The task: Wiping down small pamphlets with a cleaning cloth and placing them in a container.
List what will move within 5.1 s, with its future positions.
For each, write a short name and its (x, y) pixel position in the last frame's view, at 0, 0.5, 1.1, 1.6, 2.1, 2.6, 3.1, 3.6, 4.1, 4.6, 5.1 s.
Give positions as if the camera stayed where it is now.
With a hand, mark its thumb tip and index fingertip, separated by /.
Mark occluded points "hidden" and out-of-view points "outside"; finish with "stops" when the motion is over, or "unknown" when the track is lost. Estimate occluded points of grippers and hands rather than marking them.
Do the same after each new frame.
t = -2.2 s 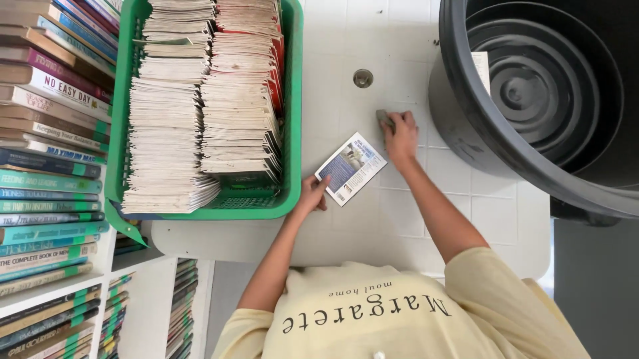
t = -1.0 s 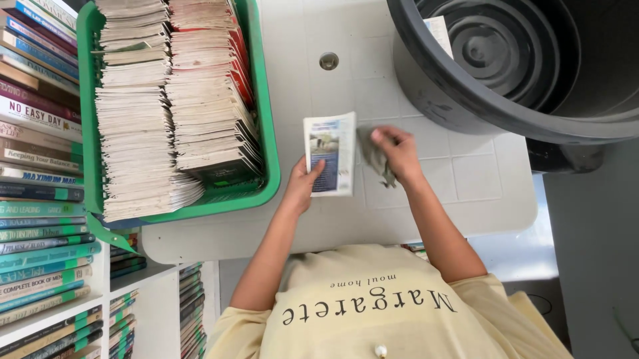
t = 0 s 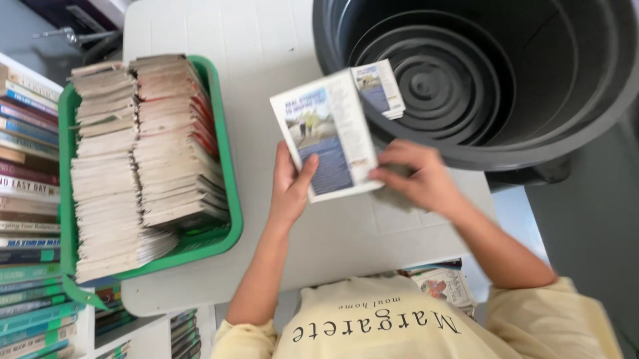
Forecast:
gray cleaning cloth: (395, 183) (445, 90) (418, 92) (419, 57) (259, 210) (263, 199) (275, 231) (365, 203) (326, 188) (304, 173) (282, 199)
pamphlet with blue-and-white back: (326, 135) (394, 47) (379, 61) (353, 55) stops
pamphlet with black cover and blue-and-white back: (190, 221) (190, 221) (190, 221) (190, 221) (201, 215) (207, 216) (235, 218) (313, 197) (309, 194) (310, 199) (313, 191)
left hand: (319, 157)/(307, 139) (380, 47)/(377, 38) (385, 30)/(384, 22) (374, 60)/(370, 41) (216, 220)/(208, 197) (204, 230)/(204, 230) (206, 225)/(190, 219) (294, 203)/(290, 190) (298, 221)/(280, 204) (301, 219)/(273, 196) (300, 220)/(269, 197)
right hand: (372, 175)/(376, 168) (419, 67)/(421, 57) (387, 82)/(401, 84) (403, 22)/(410, 17) (244, 212)/(243, 201) (219, 225)/(208, 211) (255, 219)/(258, 204) (350, 198)/(368, 189) (329, 191)/(324, 182) (306, 165)/(307, 161) (288, 199)/(282, 196)

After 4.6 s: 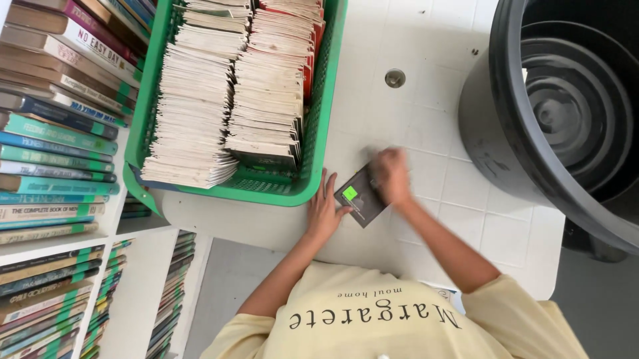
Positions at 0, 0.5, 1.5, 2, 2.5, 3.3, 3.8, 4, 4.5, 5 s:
gray cleaning cloth: (373, 166) (342, 183) (449, 182) (422, 177) (436, 184) (354, 212) (340, 200) (375, 136) (447, 211) (394, 214)
pamphlet with black cover and blue-and-white back: (365, 193) (372, 186) (384, 199) (376, 217) (379, 214) (367, 184) (372, 183) (367, 188) (366, 192) (391, 200)
left hand: (352, 210)/(335, 175) (349, 210)/(329, 175) (372, 176)/(360, 175) (352, 195)/(344, 194) (362, 196)/(352, 196) (343, 235)/(345, 227) (344, 233)/(355, 223) (345, 236)/(359, 221) (375, 179)/(381, 160) (370, 219)/(366, 232)
right hand: (381, 159)/(382, 155) (348, 185)/(344, 180) (445, 180)/(455, 175) (418, 182)/(425, 176) (430, 184)/(441, 181) (360, 220)/(355, 211) (345, 204)/(338, 198) (377, 139)/(376, 131) (452, 203)/(455, 201) (396, 215)/(397, 203)

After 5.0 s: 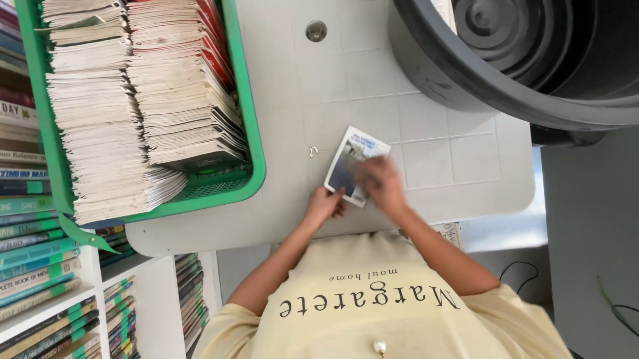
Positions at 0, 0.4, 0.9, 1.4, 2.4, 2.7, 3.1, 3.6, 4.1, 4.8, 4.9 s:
gray cleaning cloth: (361, 177) (364, 135) (336, 159) (334, 122) (365, 192) (371, 204) (363, 151) (364, 146) (367, 133) (354, 189) (354, 178)
pamphlet with black cover and blue-and-white back: (356, 165) (357, 179) (362, 186) (357, 214) (336, 156) (343, 187) (317, 173) (319, 176) (316, 179) (313, 156) (323, 130)
left hand: (343, 190)/(343, 202) (343, 200)/(343, 217) (343, 195)/(343, 214) (333, 225)/(326, 229) (334, 198)/(343, 186) (333, 185)/(302, 145) (317, 178)/(327, 168) (315, 181)/(323, 170) (314, 181)/(323, 171) (300, 153)/(297, 143) (316, 161)/(317, 156)
right hand: (364, 178)/(360, 166) (369, 138)/(367, 136) (342, 165)/(335, 157) (340, 128)/(333, 118) (355, 161)/(354, 161) (343, 200)/(341, 190) (355, 143)/(369, 133) (360, 130)/(369, 130) (361, 122)/(373, 121) (337, 175)/(339, 166) (344, 152)/(348, 150)

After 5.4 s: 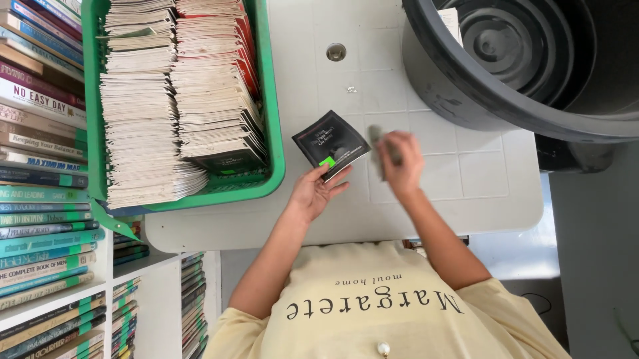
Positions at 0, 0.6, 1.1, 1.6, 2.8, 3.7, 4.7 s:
gray cleaning cloth: (381, 150) (394, 210) (431, 173) (364, 130) (397, 185) (507, 49) outside
pamphlet with black cover and blue-and-white back: (332, 146) (379, 151) (366, 159) (366, 166) (360, 138) (471, 5) (449, 39)
left hand: (328, 164)/(328, 167) (387, 198)/(393, 173) (353, 172)/(346, 158) (364, 196)/(329, 161) (350, 161)/(340, 150) (453, 14)/(453, 2) outside
right hand: (379, 142)/(384, 136) (379, 184)/(378, 195) (407, 170)/(411, 149) (352, 126)/(359, 133) (385, 165)/(386, 149) (489, 31)/(495, 27) outside

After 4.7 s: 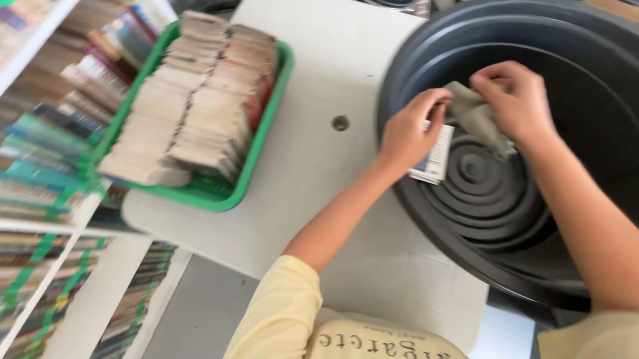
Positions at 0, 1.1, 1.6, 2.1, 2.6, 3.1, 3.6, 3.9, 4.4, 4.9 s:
gray cleaning cloth: (477, 118) (285, 208) (332, 218) (322, 198) (332, 169) (333, 169) (342, 181) (295, 212) (327, 210) (350, 178)
pamphlet with black cover and blue-and-white back: (198, 171) (228, 173) (310, 216) (308, 211) (312, 209) (315, 211) (312, 211) (326, 206) (333, 226) (335, 227)
left hand: (440, 111)/(447, 96) (202, 184)/(172, 163) (296, 234)/(279, 209) (296, 235)/(288, 216) (301, 236)/(289, 217) (301, 237)/(286, 212) (300, 237)/(274, 209) (300, 239)/(276, 212) (317, 233)/(303, 203) (332, 245)/(311, 220)
right hand: (479, 83)/(481, 80) (277, 182)/(277, 182) (332, 212)/(342, 210) (319, 203)/(320, 193) (332, 167)/(341, 162) (332, 171)/(335, 165) (337, 183)/(342, 177) (293, 215)/(296, 212) (326, 206)/(329, 199) (347, 179)/(351, 173)

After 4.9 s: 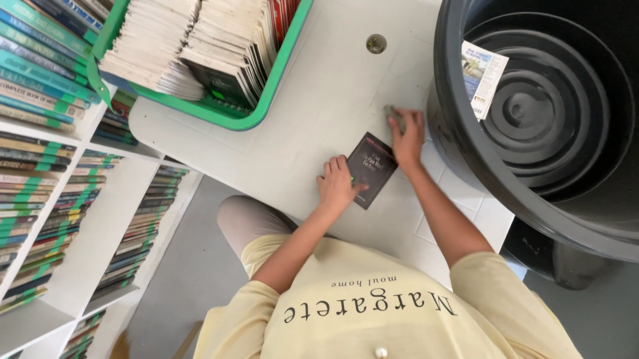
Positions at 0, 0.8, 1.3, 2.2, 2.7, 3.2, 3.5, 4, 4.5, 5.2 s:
gray cleaning cloth: (392, 116) (397, 142) (351, 135) (396, 133) (380, 149) (328, 169) (347, 152) (357, 136) (334, 122) (379, 133)
pamphlet with black cover and blue-and-white back: (369, 170) (336, 156) (332, 166) (347, 165) (319, 144) (327, 148) (334, 169) stops
left hand: (366, 187)/(344, 161) (344, 192)/(349, 163) (329, 194)/(296, 166) (351, 175)/(373, 133) (309, 179)/(302, 175) (312, 174)/(317, 183) (316, 193)/(316, 206) (319, 194)/(317, 208) (318, 198)/(315, 211) (318, 181)/(299, 187)
right hand: (389, 117)/(394, 111) (393, 135)/(402, 127) (353, 127)/(358, 132) (393, 127)/(400, 125) (375, 150)/(382, 144) (324, 174)/(326, 165) (346, 151)/(349, 151) (358, 133)/(362, 133) (334, 128)/(338, 125) (373, 132)/(380, 127)

